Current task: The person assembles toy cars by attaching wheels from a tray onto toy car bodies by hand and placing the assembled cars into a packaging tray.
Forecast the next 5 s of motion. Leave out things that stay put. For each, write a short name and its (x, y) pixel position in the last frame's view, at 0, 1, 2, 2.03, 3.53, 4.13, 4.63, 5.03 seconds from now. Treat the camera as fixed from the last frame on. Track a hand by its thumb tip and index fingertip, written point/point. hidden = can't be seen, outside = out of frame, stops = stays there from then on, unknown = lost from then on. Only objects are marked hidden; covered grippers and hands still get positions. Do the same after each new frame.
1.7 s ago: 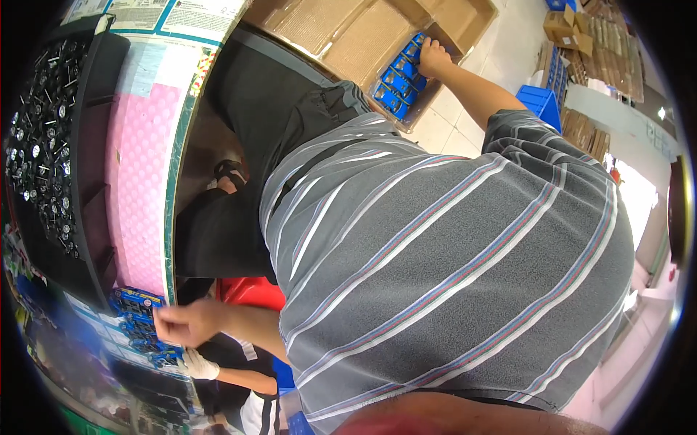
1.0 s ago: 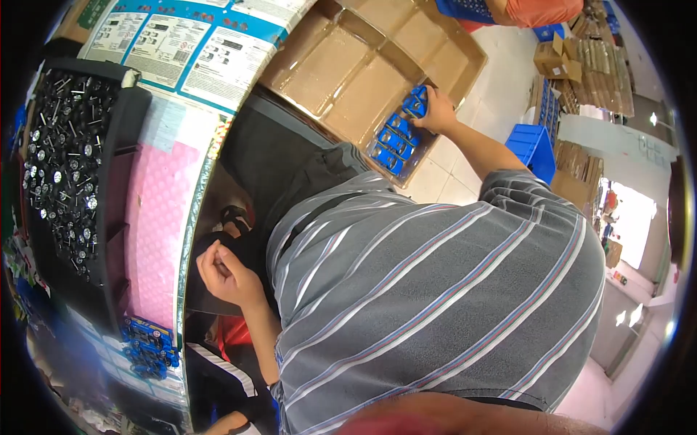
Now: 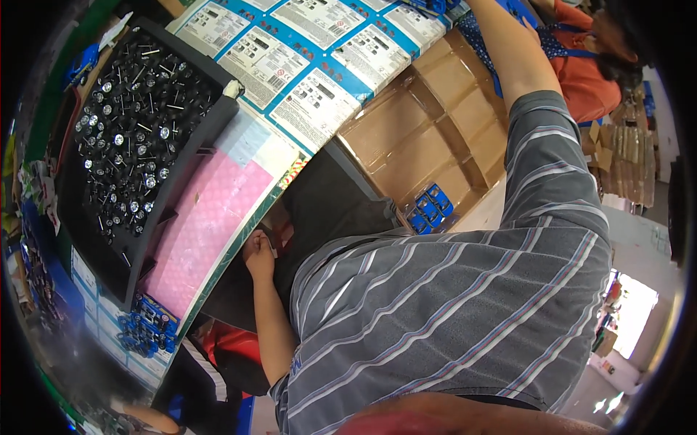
bunch of blue toy car bodies: (438, 4) hidden hidden hidden hidden outside hidden hidden
bunch of blue toy car bodies: (433, 203) (427, 203) (440, 185) (442, 182) outside outside hidden hidden
blue toy car body: (419, 223) (419, 223) (419, 223) (419, 223) (419, 223) (419, 223) (423, 205) (473, 82)
left hand: (263, 236)/(264, 234) (269, 227)/(269, 224) (268, 230)/(269, 228) (269, 231)/(270, 229) (270, 240)/(268, 237) (282, 217)/(283, 220) (284, 214)/(284, 213) (272, 225)/(270, 224)
right hand: outside (423, 224)/(438, 184) (439, 197)/(451, 168) (441, 196)/(453, 167) outside (452, 128)/(454, 133) (423, 220)/(431, 201) (475, 94)/(467, 83)

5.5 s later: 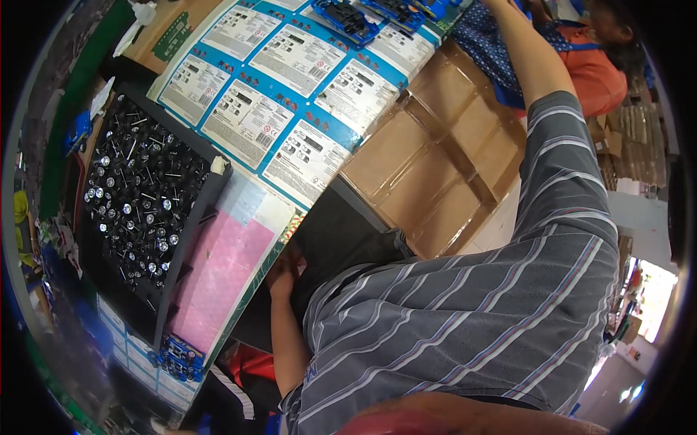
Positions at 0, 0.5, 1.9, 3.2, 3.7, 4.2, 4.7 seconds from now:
blue toy car with black chassis: (345, 18) (345, 18) (260, 259) (269, 258) (256, 258) (255, 255) (253, 264)
blue toy car with black chassis: (394, 11) (394, 11) outside (277, 223) stops
left hand: (287, 257)/(285, 255) (288, 252)/(286, 255) (252, 301)/(241, 270) (256, 305)/(244, 284) (243, 308)/(238, 294) stops
right hand: outside outside (397, 9)/outside (189, 162)/(178, 159) (187, 225)/(181, 214) (270, 304)/(252, 294) (162, 227)/(152, 209)

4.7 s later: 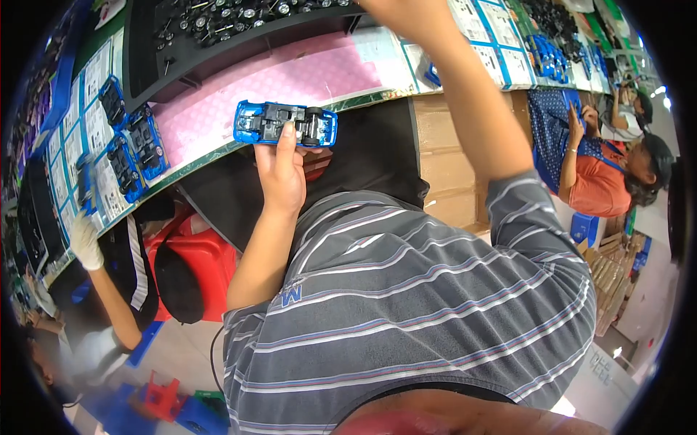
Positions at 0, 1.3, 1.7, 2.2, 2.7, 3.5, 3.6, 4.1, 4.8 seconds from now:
blue toy car with black chassis: (285, 124) (295, 111) (279, 161) (246, 162) (110, 208) (109, 180) (108, 177) (110, 178) (119, 191)
axle with black wheels: (311, 126) hidden (305, 168) (275, 168) (129, 211) hidden hidden hidden hidden
axle with black wheels: hidden (282, 114) (250, 152) (215, 156) (91, 206) hidden hidden hidden hidden
axle with black wheels: hidden (394, 86) (404, 111) (410, 128) (417, 141) (478, 99) (491, 92) hidden hidden
left hand: (287, 127)/(289, 113) (321, 130)/(315, 122) (284, 161)/(277, 137) (249, 165)/(242, 142) (105, 213)/(105, 201) (104, 182)/(106, 184) (104, 182)/(104, 183) (127, 184)/(114, 196) (135, 189)/(118, 202)
right hand: outside (289, 135)/(298, 99) (386, 143)/(396, 114) (407, 134)/(415, 115) (411, 148)/(413, 121) (477, 104)/(482, 91) (484, 95)/(490, 83) (491, 69)/(497, 61) (503, 56)/(508, 55)

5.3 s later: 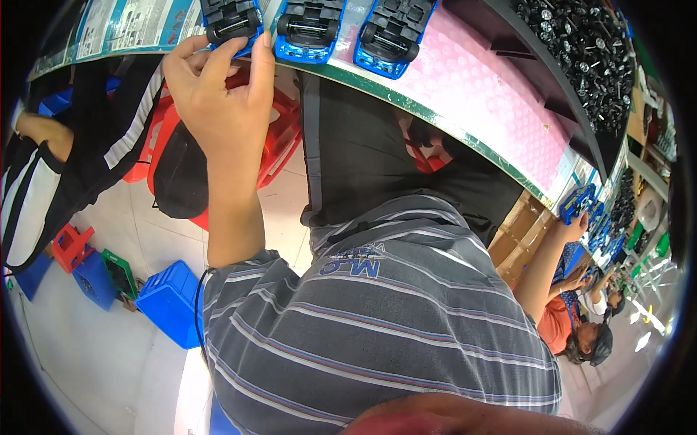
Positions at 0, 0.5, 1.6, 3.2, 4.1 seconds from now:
blue toy car with black chassis: (232, 17) (221, 8) outside stops
blue toy car with black chassis: (578, 203) (576, 202) (575, 207) (540, 164) (546, 198)
left hand: (267, 43)/(245, 39) (254, 38)/(200, 32) (565, 186)/(553, 169) (523, 147)/(522, 137) (531, 178)/(526, 153)
right hand: (585, 208)/(586, 206) (583, 207)/(583, 207) (558, 195)/(573, 190) (597, 132)/(608, 126) (544, 163)/(554, 151)

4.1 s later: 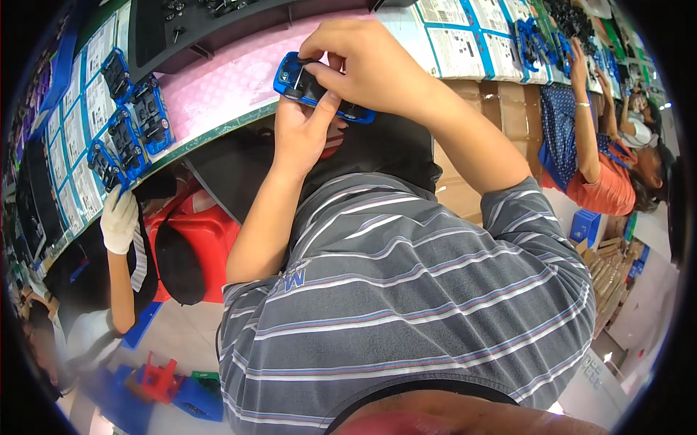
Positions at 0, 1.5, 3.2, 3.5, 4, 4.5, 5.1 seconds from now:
blue toy car with black chassis: (321, 90) (109, 161) (108, 167) stops
blue toy car with black chassis: (528, 46) (528, 46) (295, 97) (296, 99) (294, 103) (288, 97) (290, 116)
axle with black wheels: hidden hidden hidden hidden hidden (283, 93) (276, 117)
left hand: (336, 85)/(328, 72) (98, 167)/(92, 170) (313, 106)/(300, 77) (306, 109)/(282, 72) (304, 108)/(285, 75) (323, 108)/(308, 82) (316, 132)/(299, 101)
right hand: (318, 65)/(310, 49) (503, 43)/(513, 38) (344, 118)/(335, 73) outside outside (297, 114)/(299, 98) (294, 146)/(281, 96)

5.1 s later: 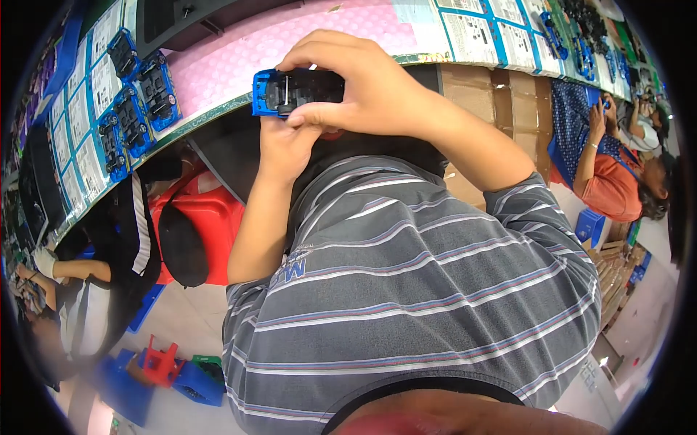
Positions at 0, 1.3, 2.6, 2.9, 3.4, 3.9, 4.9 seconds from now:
blue toy car with black chassis: (300, 92) (80, 101) (105, 82) stops
blue toy car with black chassis: (552, 36) (552, 36) (546, 37) (373, 34) (321, 55) (320, 48) (308, 54)
axle with black wheels: hidden hidden hidden hidden hidden (351, 45) (335, 55)
left hand: (326, 109)/(309, 78) (79, 106)/(76, 104) (217, 81)/(207, 78) (343, 32)/(345, 20) (308, 52)/(321, 48) (306, 45)/(320, 39) (305, 50)/(316, 49)
right hand: (303, 122)/(291, 70) (417, 15)/(420, 16) (541, 32)/(556, 37) (407, 32)/outside outside (346, 72)/(353, 28) outside

